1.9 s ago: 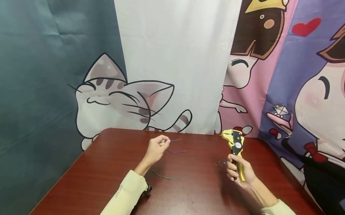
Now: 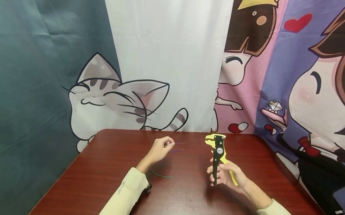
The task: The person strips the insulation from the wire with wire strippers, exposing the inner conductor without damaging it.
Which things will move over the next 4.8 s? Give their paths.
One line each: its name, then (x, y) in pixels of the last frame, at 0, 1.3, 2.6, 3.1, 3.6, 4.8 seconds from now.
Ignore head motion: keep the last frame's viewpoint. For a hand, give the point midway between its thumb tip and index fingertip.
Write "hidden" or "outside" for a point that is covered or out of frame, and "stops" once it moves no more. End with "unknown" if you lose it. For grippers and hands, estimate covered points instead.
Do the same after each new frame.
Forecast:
yellow and black wire stripper: (219, 155) (213, 162) (214, 163) stops
purple wire: (171, 143) (170, 151) (168, 151) (162, 149) stops
left hand: (174, 145) (172, 151) (169, 154) (169, 168) (168, 179) (167, 178)
right hand: (215, 165) (209, 172) (211, 174) stops

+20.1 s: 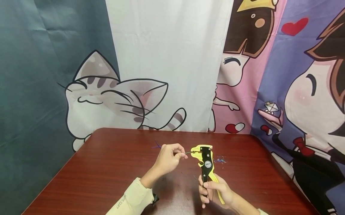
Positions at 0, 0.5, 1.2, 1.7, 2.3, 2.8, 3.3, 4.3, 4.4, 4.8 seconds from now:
yellow and black wire stripper: (208, 168) (208, 169) (207, 168) (208, 168) (227, 156) (220, 158) (217, 158) (214, 164) (214, 166) (216, 175)
green wire: (182, 153) (182, 154) (182, 153) (182, 153) (166, 147) (169, 147) (168, 145) (166, 155) stops
left hand: (184, 155) (183, 155) (183, 155) (183, 156) (171, 149) (171, 148) (170, 147) (167, 157) stops
right hand: (203, 187) (203, 187) (203, 187) (204, 185) (217, 172) (215, 173) (211, 170) (212, 167) (212, 168) (214, 181)

